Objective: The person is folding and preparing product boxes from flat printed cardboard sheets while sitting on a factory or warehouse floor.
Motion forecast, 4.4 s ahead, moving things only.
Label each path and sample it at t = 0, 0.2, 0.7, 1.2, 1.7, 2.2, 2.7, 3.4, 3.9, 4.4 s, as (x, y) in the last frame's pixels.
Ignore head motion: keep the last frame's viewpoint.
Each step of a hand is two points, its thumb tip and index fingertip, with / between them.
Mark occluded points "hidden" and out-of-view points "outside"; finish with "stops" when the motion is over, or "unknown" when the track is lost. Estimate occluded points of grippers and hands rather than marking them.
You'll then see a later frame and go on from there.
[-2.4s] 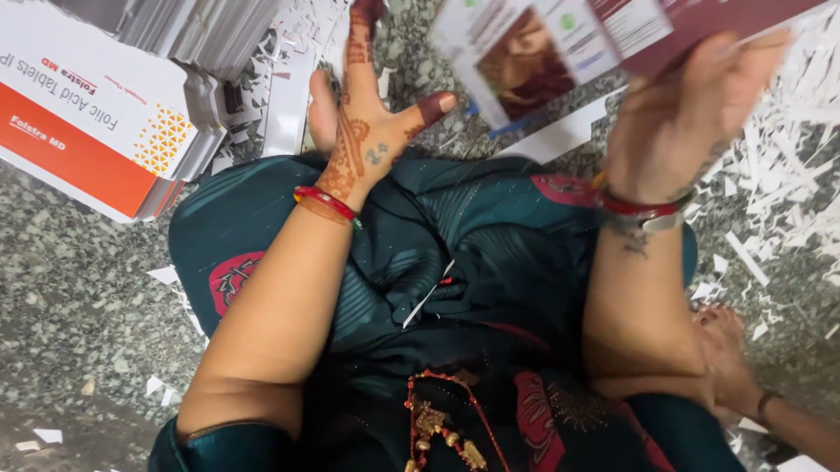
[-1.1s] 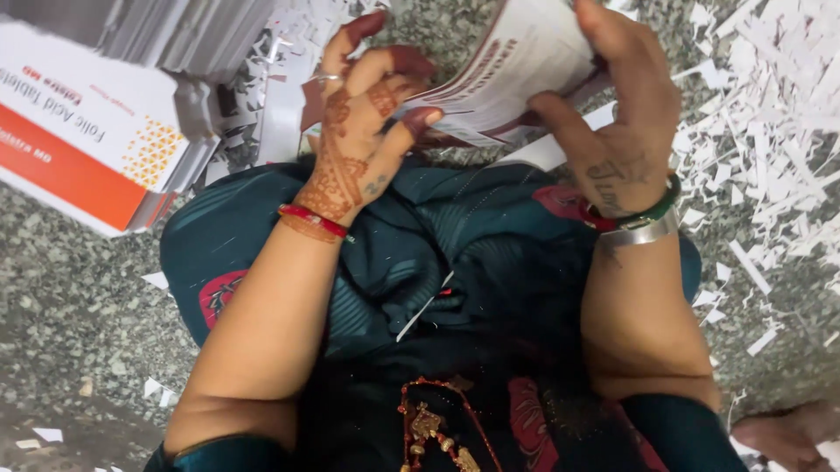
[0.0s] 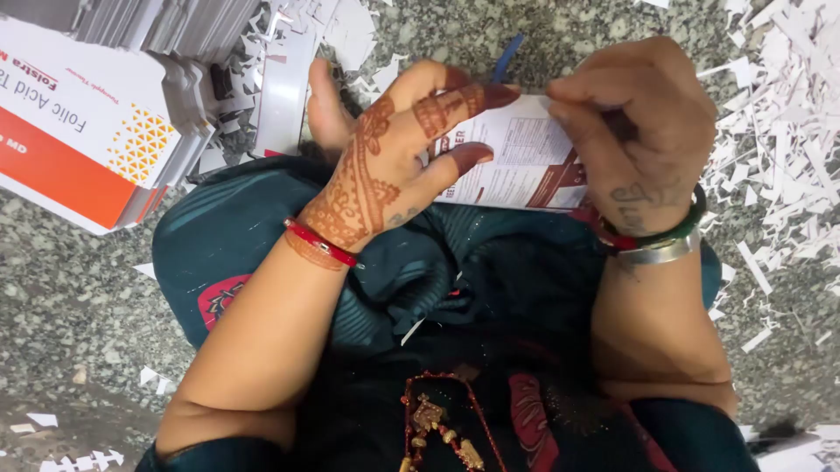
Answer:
maroon and white Reetha Powder carton: (514, 155) (508, 156) (503, 157) (471, 126) (478, 117) (493, 129) (501, 127) (494, 100) (473, 118) (544, 89)
left hand: (481, 156)/(497, 100) (474, 142)/(491, 90) (465, 131)/(468, 115) (433, 87)/(426, 74) (452, 127)/(458, 82) (455, 108)/(446, 82) (448, 119)/(433, 87) (440, 125)/(435, 113) (433, 109)/(421, 100) (464, 142)/(441, 51)
right hand: (555, 100)/(562, 97) (538, 126)/(548, 102) (521, 129)/(530, 115) (520, 135)/(525, 86) (533, 119)/(534, 109) (560, 122)/(558, 109) (583, 119)/(576, 106) (459, 135)/(467, 48) (471, 117)/(495, 66) (664, 33)/(654, 59)

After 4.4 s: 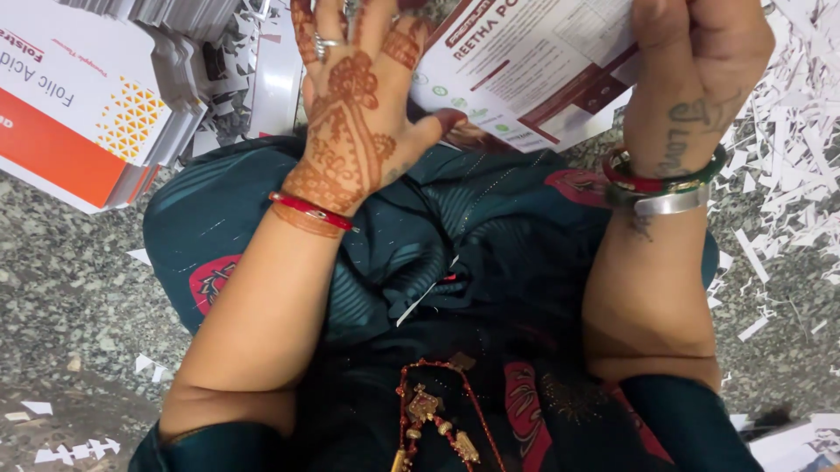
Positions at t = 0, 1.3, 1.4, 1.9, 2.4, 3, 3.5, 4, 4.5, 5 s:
maroon and white Reetha Powder carton: (532, 59) (474, 58) (476, 45) (479, 65) (480, 54) (482, 57) (441, 5) (432, 43) (450, 56) (485, 47)
left hand: (451, 117)/(424, 20) (424, 32)/outside (418, 42)/outside (448, 91)/(440, 1) (437, 73)/outside (440, 69)/outside (399, 25)/(383, 8) (397, 43)/outside (397, 47)/outside (437, 67)/outside
right hand: outside/(643, 23) (562, 47)/outside (563, 49)/outside (542, 58)/outside (513, 78)/outside (546, 57)/(566, 27) (515, 58)/outside (482, 81)/outside (509, 45)/outside (551, 45)/outside

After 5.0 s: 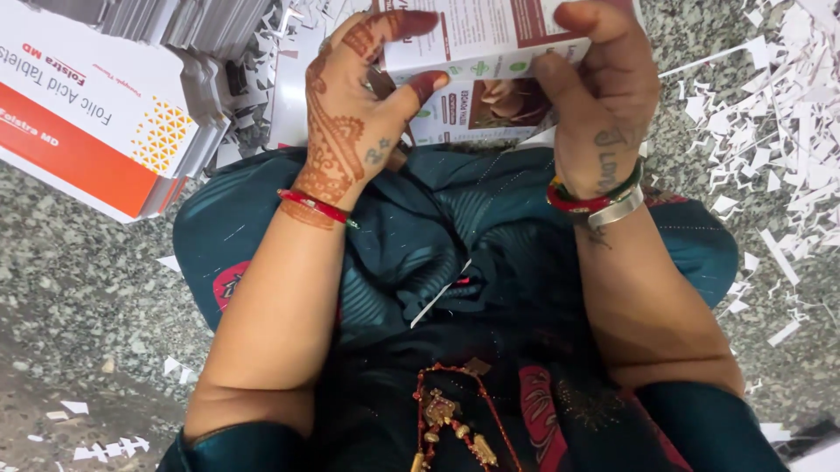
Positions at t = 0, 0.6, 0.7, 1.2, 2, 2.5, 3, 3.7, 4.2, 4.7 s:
maroon and white Reetha Powder carton: (483, 63) outside outside outside (568, 15) (567, 26) (542, 51) (502, 87) (472, 134) (472, 140)
left hand: (440, 82)/(424, 18) (378, 90)/(327, 42) (420, 158)/(379, 150) (415, 321)/(334, 323) (101, 215)/(33, 207) (286, 208)/(146, 152) (467, 110)/(390, 25) (461, 153)/(461, 89) (452, 167)/(428, 75) (454, 128)/outside
right hand: (545, 60)/(567, 15) (527, 30)/(516, 3) (523, 30)/(512, 2) (523, 40)/(517, 1) (573, 73)/(571, 38) (584, 85)/(607, 36) (602, 82)/(635, 12) (544, 137)/(653, 38) (478, 201)/(494, 104) (488, 187)/(509, 86)

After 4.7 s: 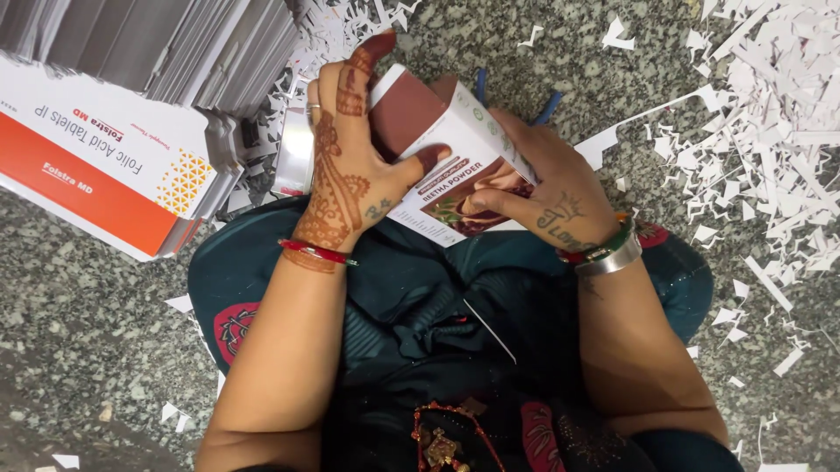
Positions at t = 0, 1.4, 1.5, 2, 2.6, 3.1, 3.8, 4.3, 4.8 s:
maroon and white Reetha Powder carton: (459, 164) (485, 170) (488, 177) (501, 158) (517, 166) (498, 175) (519, 155) (497, 134) (487, 104)
left hand: (444, 154)/(386, 47) (458, 184)/(464, 110) (462, 186)/(466, 129) (459, 182)/(454, 126) (386, 139)/(438, 103) (352, 120)/(435, 124) (410, 208)/(462, 120) (447, 154)/(437, 139) (432, 153)/(436, 144)
right hand: (476, 206)/(490, 118) (504, 161)/(515, 130) (508, 154)/(536, 98) (552, 127)/(577, 60) (583, 112)/(597, 57) (568, 119)/(582, 68) (580, 115)/(611, 65) (545, 125)/(572, 70) (510, 135)/(541, 69)

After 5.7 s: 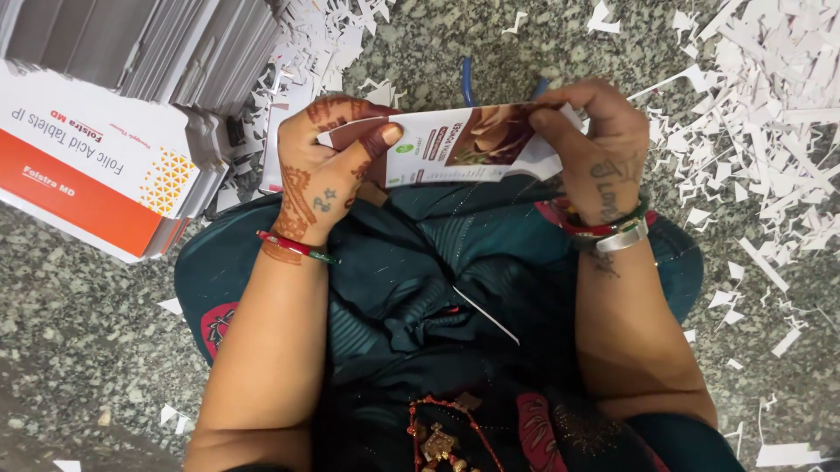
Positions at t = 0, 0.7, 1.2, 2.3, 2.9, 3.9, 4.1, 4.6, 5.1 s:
maroon and white Reetha Powder carton: (466, 144) (443, 149) (507, 86) (399, 134) (424, 184) (462, 228) (449, 222) (466, 197) (492, 152)
left hand: (394, 132)/(384, 117) (425, 139)/(414, 127) (396, 108)/(368, 80) (448, 138)/(447, 99) (411, 118)/(396, 86) (373, 126)/(387, 128) (356, 125)/(380, 123) (425, 144)/(409, 96) (421, 143)/(422, 121)
right hand: (540, 116)/(547, 99) (438, 154)/(460, 94) (594, 60)/(590, 69) (448, 176)/(458, 102) (489, 163)/(495, 102) (530, 132)/(533, 127) (513, 163)/(505, 126) (528, 126)/(546, 108) (451, 149)/(453, 97)

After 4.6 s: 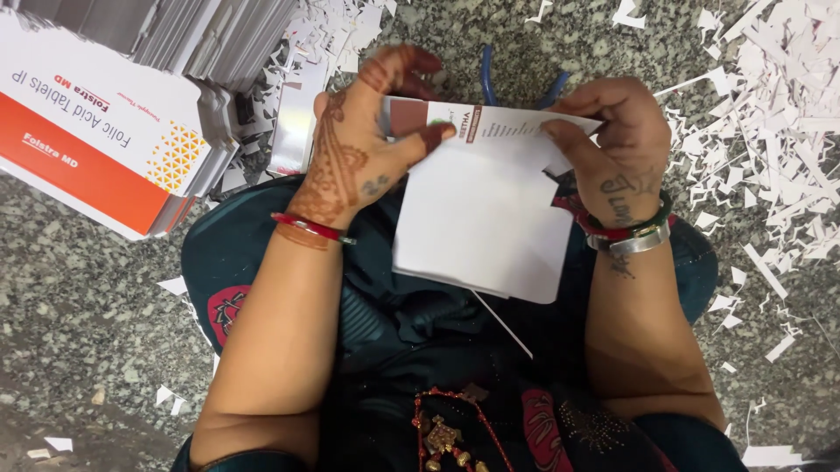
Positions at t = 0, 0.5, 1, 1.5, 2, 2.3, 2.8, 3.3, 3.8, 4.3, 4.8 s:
maroon and white Reetha Powder carton: (483, 190) (513, 144) (496, 118) (483, 140) (490, 148) (487, 147) (476, 139) (481, 108) (558, 53) (504, 95) (486, 107)
left hand: (446, 132)/(432, 81) (441, 131)/(443, 108) (425, 124)/(429, 107) (434, 121)/(423, 107) (444, 143)/(446, 116) (438, 144)/(437, 115) (435, 136)/(437, 116) (403, 88)/(388, 87) (401, 90)/(393, 81) (483, 192)/(395, 31) (499, 192)/(424, 41)
right hand: (549, 120)/(571, 102) (467, 140)/(476, 85) (447, 129)/(481, 63) (536, 117)/(548, 105) (524, 128)/(539, 113) (520, 130)/(535, 116) (503, 120)/(516, 82) (515, 87)/(602, 8) (593, 81)/(611, 42) (535, 142)/(521, 124) (542, 127)/(484, 98)

